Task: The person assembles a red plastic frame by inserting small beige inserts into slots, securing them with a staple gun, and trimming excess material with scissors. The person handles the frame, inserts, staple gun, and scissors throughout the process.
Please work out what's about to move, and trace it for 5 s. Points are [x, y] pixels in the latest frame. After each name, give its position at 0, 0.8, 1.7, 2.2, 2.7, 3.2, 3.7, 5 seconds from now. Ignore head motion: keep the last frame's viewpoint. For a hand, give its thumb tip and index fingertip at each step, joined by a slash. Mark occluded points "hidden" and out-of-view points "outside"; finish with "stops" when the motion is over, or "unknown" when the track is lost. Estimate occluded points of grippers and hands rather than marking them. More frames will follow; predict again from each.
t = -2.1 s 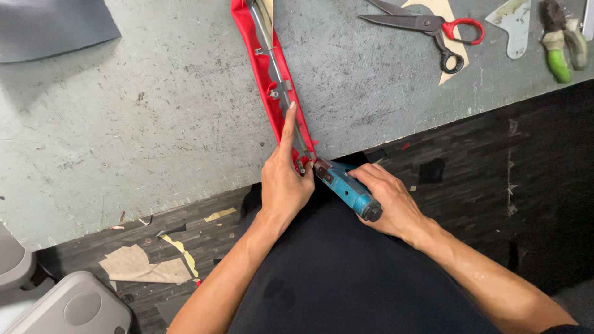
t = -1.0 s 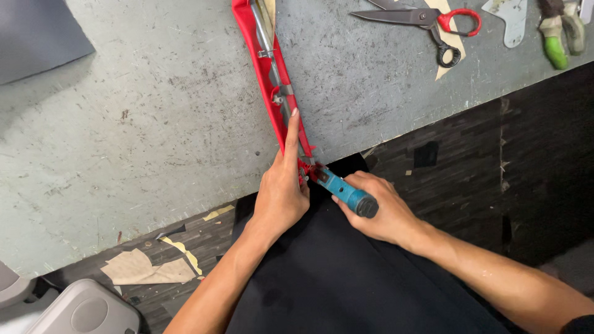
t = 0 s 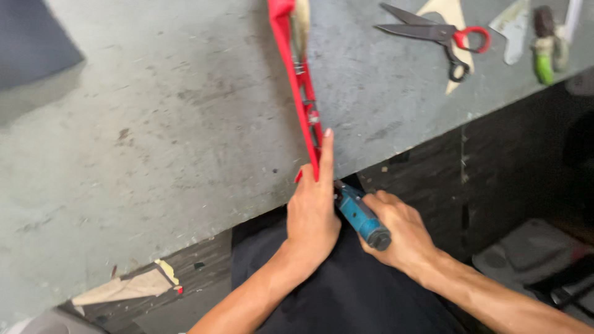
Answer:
red vinyl-covered plastic frame: [303, 88] [321, 108] [266, 129] [250, 121] [261, 127] [288, 130] [344, 157] [427, 230]
blue staple gun: [362, 218] [455, 201] [454, 113] [446, 111] [450, 118] stops
left hand: [323, 200]/[322, 130] [339, 221]/[318, 159] [317, 232]/[309, 221] [268, 224]/[277, 211] [306, 222]/[307, 211] [170, 135]/[177, 86] [343, 117]/[329, 1] [449, 207]/[428, 170]
right hand: [363, 227]/[364, 206] [446, 220]/[453, 216] [457, 147]/[474, 112] [433, 157]/[464, 109] [290, 187]/[287, 140] [333, 196]/[309, 165] [345, 207]/[321, 166] [487, 192]/[462, 175]

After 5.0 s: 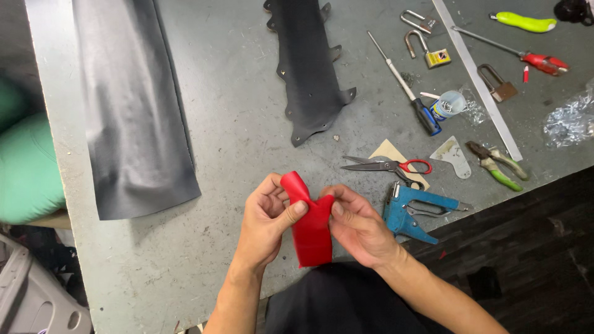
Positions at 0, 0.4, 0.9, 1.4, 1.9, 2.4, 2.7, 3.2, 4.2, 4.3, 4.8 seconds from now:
left hand: [305, 203]/[298, 191] [303, 204]/[299, 194] [311, 208]/[299, 194] [305, 220]/[305, 199] [305, 223]/[304, 207] [289, 217]/[305, 194] [284, 214]/[298, 193] [289, 222]/[300, 198] [282, 225]/[296, 202] [280, 225]/[293, 205] [283, 226]/[281, 215]
right hand: [338, 205]/[329, 201] [327, 199]/[322, 197] [322, 195]/[320, 194] [317, 201]/[312, 206] [313, 203]/[309, 204] [304, 195]/[300, 201] [310, 201]/[304, 203] [298, 205]/[296, 206] [292, 207]/[291, 210] [291, 207]/[290, 210] [301, 213]/[292, 218]

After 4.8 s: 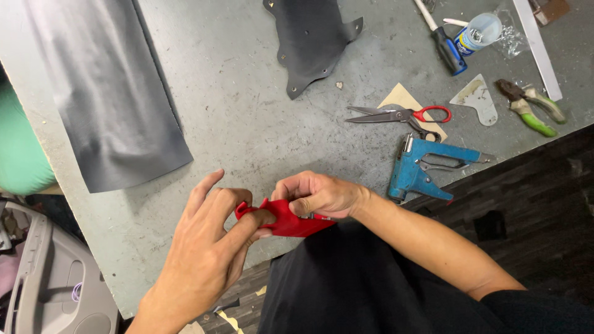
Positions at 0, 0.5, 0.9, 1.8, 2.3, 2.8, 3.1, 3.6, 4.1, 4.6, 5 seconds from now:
red vinyl-covered plastic frame: [288, 221] [286, 223] [283, 227] [288, 227] [285, 224] [282, 231] [273, 228] [283, 237] [296, 218] [300, 254] [292, 262]
left hand: [266, 230]/[262, 219] [242, 225]/[263, 201] [240, 234]/[261, 214] [242, 240]/[275, 212] [236, 237]/[259, 210] [236, 239]/[256, 209] [239, 234]/[258, 205] [248, 231]/[268, 213] [268, 191]/[278, 164] [307, 192]/[314, 194] [312, 195]/[317, 194]
right hand: [291, 206]/[282, 209] [276, 201]/[274, 209] [288, 213]/[283, 219] [284, 216]/[281, 215] [284, 213]/[275, 209] [274, 215]/[268, 207] [276, 233]/[277, 212] [280, 227]/[278, 215] [322, 193]/[307, 174] [325, 212]/[314, 204] [347, 202]/[331, 175]

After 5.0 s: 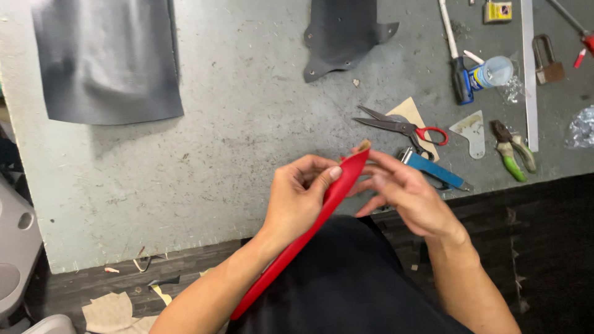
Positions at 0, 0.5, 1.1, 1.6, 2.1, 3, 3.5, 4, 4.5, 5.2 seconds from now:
red vinyl-covered plastic frame: [302, 237] [353, 177] [332, 189] [338, 192] [340, 182] [354, 190] [353, 181] [360, 188] [357, 193] [362, 194]
left hand: [338, 169]/[341, 170] [330, 101]/[338, 71] [316, 75]/[327, 80] [317, 71]/[341, 78] [332, 61]/[365, 68] [364, 113]/[356, 109] [346, 104]/[344, 104] [372, 115]/[369, 118] [373, 114]/[348, 69] [382, 114]/[366, 67]
right hand: [373, 183]/[355, 153] [395, 138]/[378, 115] [360, 119]/[356, 107] [376, 106]/[371, 101] [385, 119]/[352, 119] [351, 163]/[370, 89] [355, 157]/[368, 80] [378, 142]/[383, 91] [377, 144]/[390, 93] [377, 153]/[384, 103]

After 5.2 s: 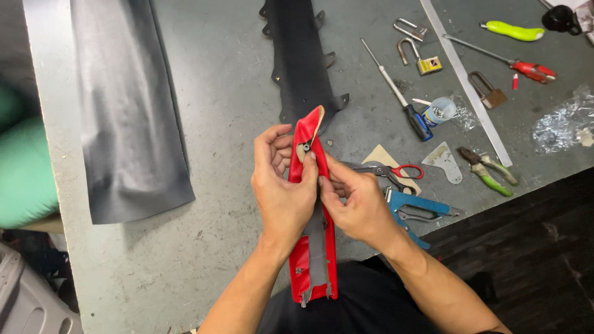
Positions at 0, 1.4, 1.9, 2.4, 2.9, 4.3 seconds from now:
red vinyl-covered plastic frame: [315, 213] [280, 202] [268, 272] [261, 260] [262, 261] [264, 267]
left hand: [309, 153]/[289, 126] [288, 144]/[283, 130] [302, 278]/[310, 265] [305, 290]/[305, 284] [312, 288]/[312, 281] [315, 276]/[315, 274]
right hand: [321, 182]/[315, 147] [289, 209]/[302, 160] [327, 271]/[309, 258] [335, 290]/[333, 273] [329, 274]/[329, 267] [331, 280]/[338, 269]

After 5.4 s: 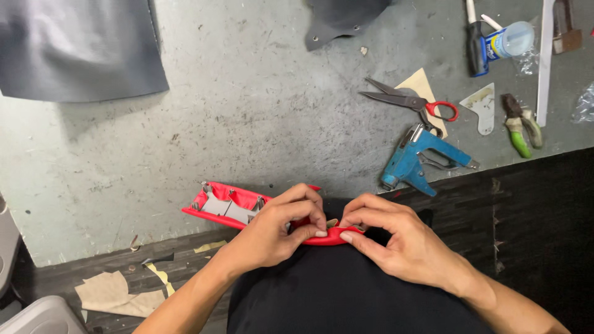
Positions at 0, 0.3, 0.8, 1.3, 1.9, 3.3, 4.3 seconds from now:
red vinyl-covered plastic frame: [260, 210] [261, 211] [255, 211] [256, 208] [251, 211] [236, 214] [238, 212]
left hand: [319, 234]/[319, 230] [315, 248]/[317, 236] [312, 241]/[313, 227] [310, 241]/[312, 222] [306, 242]/[311, 229] [301, 238]/[295, 230] [302, 240]/[293, 231]
right hand: [345, 240]/[345, 230] [345, 232]/[347, 227] [338, 224]/[341, 227] [332, 226]/[340, 226] [320, 223]/[325, 225] [323, 225]/[327, 218] [316, 220]/[324, 220]

